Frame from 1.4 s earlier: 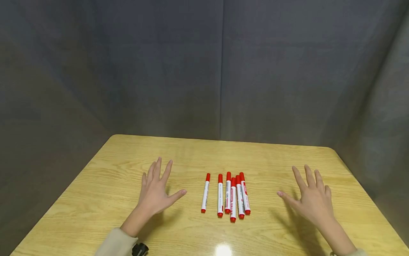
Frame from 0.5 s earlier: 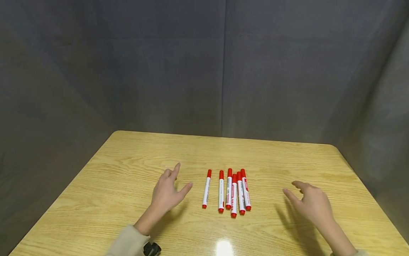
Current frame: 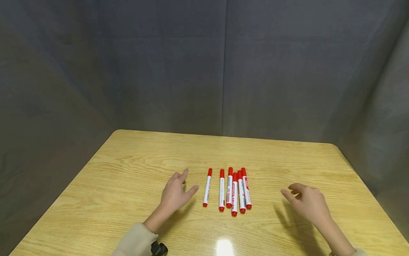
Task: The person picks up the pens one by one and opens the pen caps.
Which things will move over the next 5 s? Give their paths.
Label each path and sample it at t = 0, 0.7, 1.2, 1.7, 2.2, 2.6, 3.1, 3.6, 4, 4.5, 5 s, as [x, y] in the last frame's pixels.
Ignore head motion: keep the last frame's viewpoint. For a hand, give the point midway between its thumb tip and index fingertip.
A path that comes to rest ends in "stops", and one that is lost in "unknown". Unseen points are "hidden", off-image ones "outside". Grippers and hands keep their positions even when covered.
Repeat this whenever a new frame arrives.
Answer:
white marker with red tip: [208, 188] [208, 188] [208, 188] [208, 188] [208, 187] [207, 187] [208, 185] [209, 182] [208, 180] [209, 178] [211, 177]
red marker cap: [210, 172] [210, 172] [210, 172] [210, 172] [212, 172] [211, 172] [211, 170] [212, 167] [211, 164] [213, 162] [216, 161]
left hand: [195, 175] [202, 178] [205, 181] [207, 184] [208, 192] [208, 192] [208, 190] [211, 187] [209, 180] [211, 182] [212, 179]

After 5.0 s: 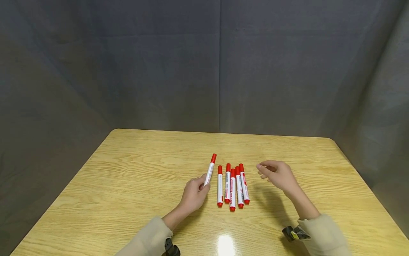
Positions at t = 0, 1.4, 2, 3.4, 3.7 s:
red marker cap: [213, 158] [221, 156] [224, 157] [226, 156] [227, 155]
right hand: [255, 164] [228, 152] [222, 154] [224, 152] [225, 151]

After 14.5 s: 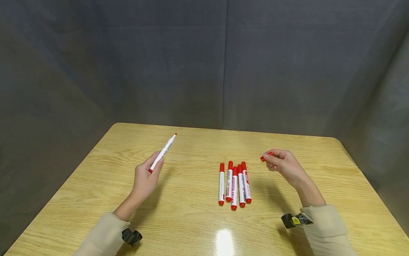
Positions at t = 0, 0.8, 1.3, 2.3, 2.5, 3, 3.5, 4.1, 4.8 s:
white marker with red tip: [163, 152] [147, 151] [139, 152] [133, 157] [134, 158] [133, 158] [134, 161] [131, 167] [134, 169]
red marker cap: [267, 156] [268, 159] [268, 160] [270, 161] [271, 161] [272, 162] [274, 162] [275, 162] [277, 162]
left hand: [166, 155] [150, 153] [142, 154] [137, 157] [138, 158] [136, 159] [135, 164] [132, 169] [136, 174]
right hand: [261, 156] [262, 158] [262, 159] [264, 161] [265, 161] [266, 162] [268, 162] [270, 162] [272, 162]

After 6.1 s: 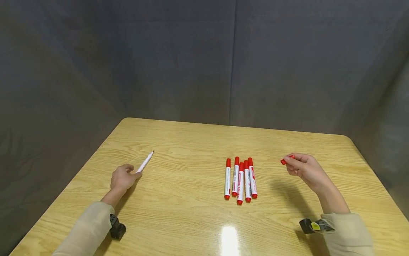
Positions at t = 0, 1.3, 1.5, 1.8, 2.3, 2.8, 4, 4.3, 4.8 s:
red marker cap: [287, 159] [286, 168] [287, 169] [287, 167] [291, 165] stops
left hand: [143, 168] [146, 167] [146, 167] [146, 166] [146, 166] [145, 164] [169, 160] [179, 160] [195, 165]
right hand: [282, 160] [278, 167] [279, 167] [279, 163] [287, 159] [287, 160] [286, 162] [289, 162] [293, 159]

